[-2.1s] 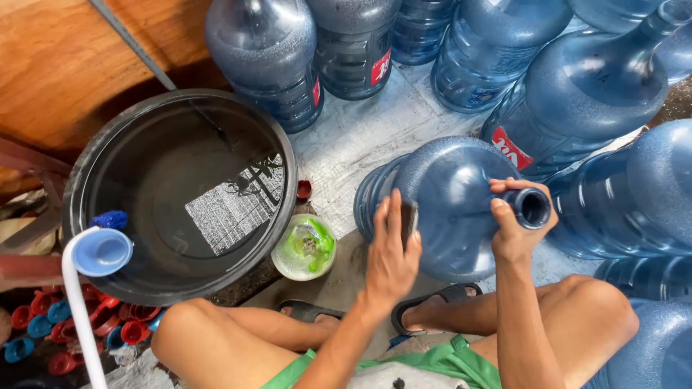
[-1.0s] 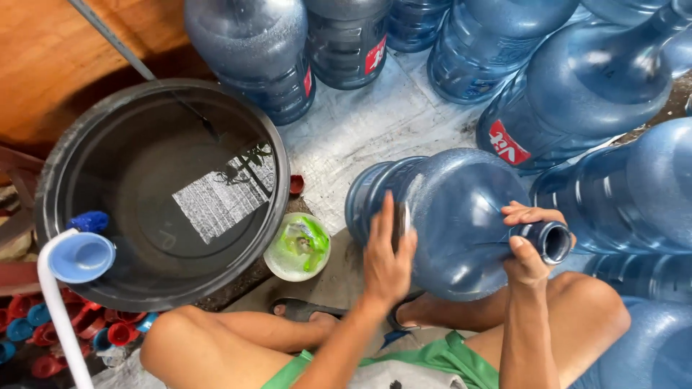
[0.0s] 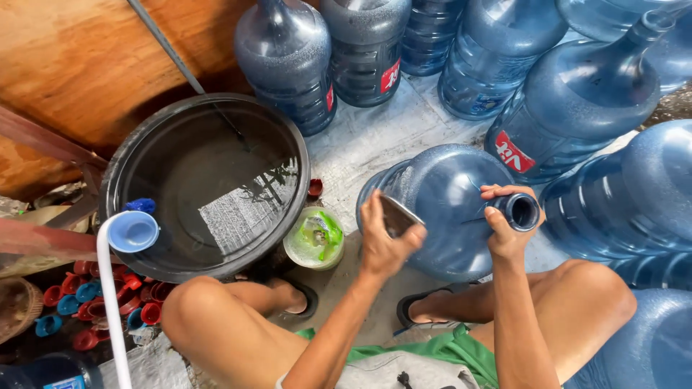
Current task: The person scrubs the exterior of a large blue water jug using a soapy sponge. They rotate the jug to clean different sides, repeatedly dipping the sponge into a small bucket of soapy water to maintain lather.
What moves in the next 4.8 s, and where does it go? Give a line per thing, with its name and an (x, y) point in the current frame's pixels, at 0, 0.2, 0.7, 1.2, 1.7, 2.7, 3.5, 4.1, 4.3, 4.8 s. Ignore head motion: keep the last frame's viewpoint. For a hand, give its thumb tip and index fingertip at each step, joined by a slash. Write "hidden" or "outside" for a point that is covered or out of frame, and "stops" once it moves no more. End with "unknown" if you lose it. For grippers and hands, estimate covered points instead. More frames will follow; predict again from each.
large blue water jug: (443, 211) (445, 213) (458, 200) (467, 193) (475, 198) (458, 196) (459, 190) (460, 193) (454, 194) (457, 208)
dark scrub brush with white bristles: (399, 216) (391, 202) (413, 201) (437, 210) (445, 219) (425, 186) (401, 183) (420, 173) (406, 165) (413, 188)
left hand: (425, 233)/(379, 191) (407, 205)/(376, 189) (435, 219)/(397, 177) (461, 232)/(416, 178) (466, 239)/(425, 190) (454, 203)/(409, 164) (421, 189)/(382, 162) (446, 186)/(409, 145) (428, 177)/(399, 142) (427, 211)/(410, 171)
right hand: (483, 205)/(495, 196) (500, 212)/(513, 204) (514, 198)/(530, 192) (530, 200)/(545, 191) (554, 209)/(567, 198) (518, 204)/(532, 190) (506, 194)/(520, 186) (488, 199)/(506, 195) (479, 200)/(497, 195) (505, 228)/(521, 220)

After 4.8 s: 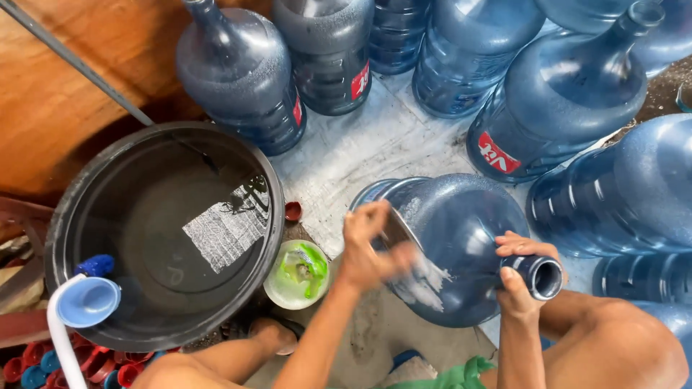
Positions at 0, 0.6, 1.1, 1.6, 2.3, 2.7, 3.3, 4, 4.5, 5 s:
large blue water jug: (448, 246) (440, 244) (437, 239) (439, 244) (427, 239) (427, 237) (429, 227) (418, 247) (420, 249) (426, 244)
dark scrub brush with white bristles: (397, 232) (399, 209) (428, 270) (382, 217) (433, 263) (421, 245) (431, 271) (415, 206) (420, 196) (414, 215)
left hand: (415, 260)/(391, 210) (426, 229)/(391, 184) (451, 303)/(438, 235) (391, 221)/(377, 198) (463, 286)/(435, 217) (442, 274)/(431, 210) (436, 299)/(439, 233) (433, 236)/(416, 170) (435, 226)/(419, 167) (435, 249)/(410, 184)
right hand: (504, 270)/(520, 257) (473, 265)/(491, 253) (492, 261)/(508, 246) (516, 255)/(543, 239) (492, 234)/(513, 226) (484, 227)/(505, 219) (489, 206)/(509, 202) (465, 235)/(482, 221) (462, 236)/(476, 223) (486, 223)/(500, 205)

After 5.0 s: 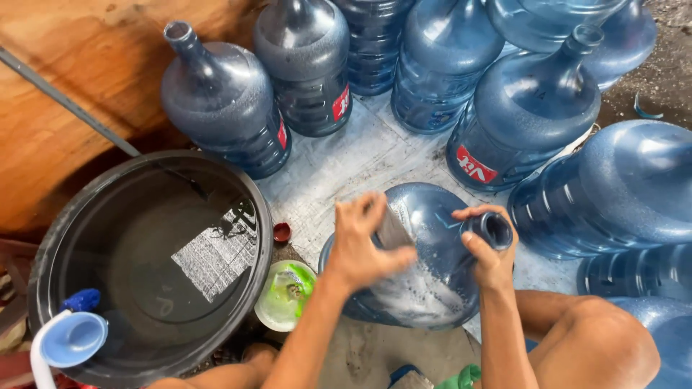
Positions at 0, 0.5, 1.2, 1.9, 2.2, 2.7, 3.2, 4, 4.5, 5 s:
large blue water jug: (407, 257) (400, 231) (406, 255) (416, 233) (420, 230) (409, 234) (415, 250) (429, 236) (424, 223) (407, 219)
dark scrub brush with white bristles: (393, 230) (412, 276) (393, 200) (399, 238) (405, 268) (422, 269) (387, 224) (399, 263) (393, 247) (377, 207)
left hand: (414, 261)/(387, 201) (425, 307)/(410, 238) (410, 226)/(390, 173) (420, 266)/(403, 207) (432, 288)/(386, 230) (447, 287)/(408, 233) (411, 228)/(364, 198) (418, 269)/(381, 239) (415, 250)/(372, 224) (402, 210)/(352, 184)
right hand: (460, 233)/(472, 215) (442, 212)/(459, 191) (445, 245)/(455, 223) (467, 212)/(481, 198) (494, 202)/(503, 192) (468, 212)/(483, 203) (484, 234)/(493, 219) (520, 216)/(524, 210) (504, 194)/(510, 191) (469, 190)/(479, 184)

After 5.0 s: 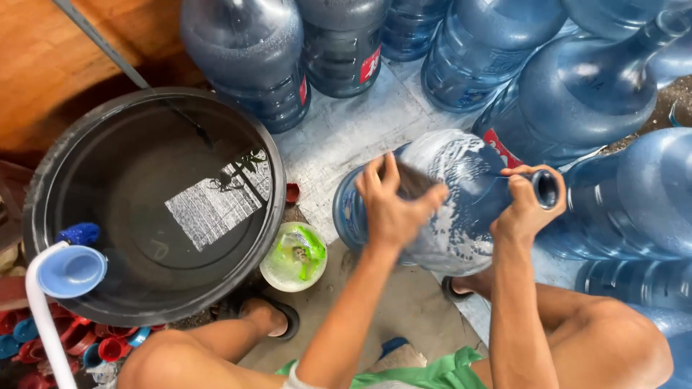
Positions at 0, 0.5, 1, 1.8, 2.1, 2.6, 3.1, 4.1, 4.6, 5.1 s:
large blue water jug: (441, 201) (424, 207) (397, 199) (408, 196) (404, 187) (400, 191) (404, 192) (420, 197) stops
dark scrub brush with white bristles: (414, 184) (374, 183) (384, 232) (415, 235) (426, 214) (451, 194) (466, 228) (452, 242) (468, 210) (476, 194)
left hand: (443, 191)/(389, 156) (402, 198)/(357, 158) (411, 251)/(369, 200) (443, 168)/(432, 139) (431, 156)/(424, 138) (431, 161)/(427, 143) (433, 163)/(426, 143) (440, 159)/(423, 142) stops
right hand: (515, 179)/(529, 174) (454, 171)/(474, 161) (389, 171)/(409, 145) (392, 251)/(428, 216) (399, 241)/(430, 197) (432, 203)/(460, 171) (450, 234)/(479, 224) (442, 245)/(468, 236) (473, 212)/(480, 203) (473, 190)/(479, 184)

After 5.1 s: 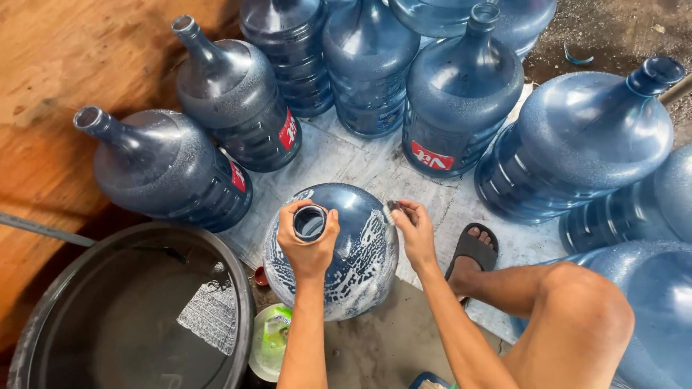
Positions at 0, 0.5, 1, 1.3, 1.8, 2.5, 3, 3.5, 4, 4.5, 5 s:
large blue water jug: (331, 251) (326, 256) (323, 257) (322, 257) (323, 260) (330, 272) (320, 267) (324, 268) (325, 268) (319, 266) (329, 270)
dark scrub brush with white bristles: (400, 213) (383, 216) (372, 213) (364, 213) (374, 230) (356, 304) (353, 254) (355, 215) (370, 210) (375, 229) (368, 205)
left hand: (332, 210)/(308, 204) (333, 229)/(318, 220) (333, 231)/(322, 220) (333, 230)/(317, 215) (331, 222)/(314, 212) (337, 248)/(329, 228) (334, 234)/(321, 220) (339, 236)/(318, 223) (337, 237)/(318, 221) (335, 237)/(317, 221) (338, 240)/(320, 228)
right hand: (392, 212)/(401, 201) (368, 235)/(386, 198) (357, 229)/(374, 194) (351, 229)/(361, 199) (355, 246)/(374, 213) (349, 338)/(340, 290) (336, 291)/(343, 242) (337, 230)/(347, 201) (354, 227)/(370, 196) (351, 246)/(373, 217) (350, 217)/(364, 196)

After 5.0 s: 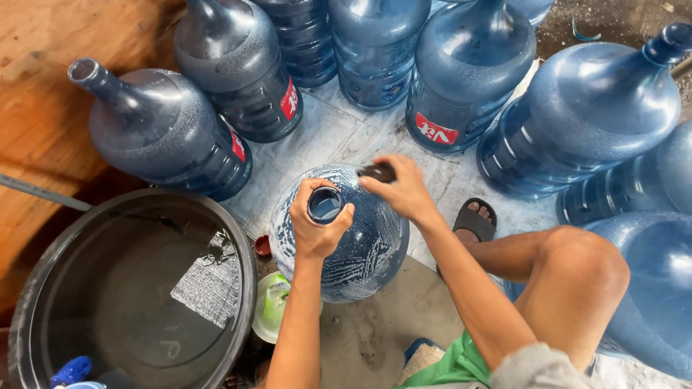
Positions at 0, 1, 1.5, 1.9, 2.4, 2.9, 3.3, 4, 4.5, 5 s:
large blue water jug: (339, 232) (342, 221) (335, 222) (328, 219) (328, 215) (334, 215) (331, 218) (333, 215) (331, 219) (324, 219)
dark scrub brush with white bristles: (376, 173) (412, 252) (409, 205) (394, 178) (402, 251) (379, 270) (377, 276) (379, 242) (396, 223) (366, 230)
left hand: (349, 204)/(332, 191) (345, 195)/(333, 189) (342, 192)/(330, 185) (330, 181)/(315, 175) (331, 180)/(313, 174) (335, 180)/(316, 175) (331, 178)/(312, 174) stops
right hand: (358, 184)/(371, 164) (409, 255)/(417, 238) (397, 208)/(408, 190) (383, 177)/(392, 165) (393, 254)/(410, 238) (359, 293)/(387, 261) (364, 292)/(388, 266) (359, 267)/(383, 219) (380, 237)/(401, 204) (354, 255)/(357, 208)

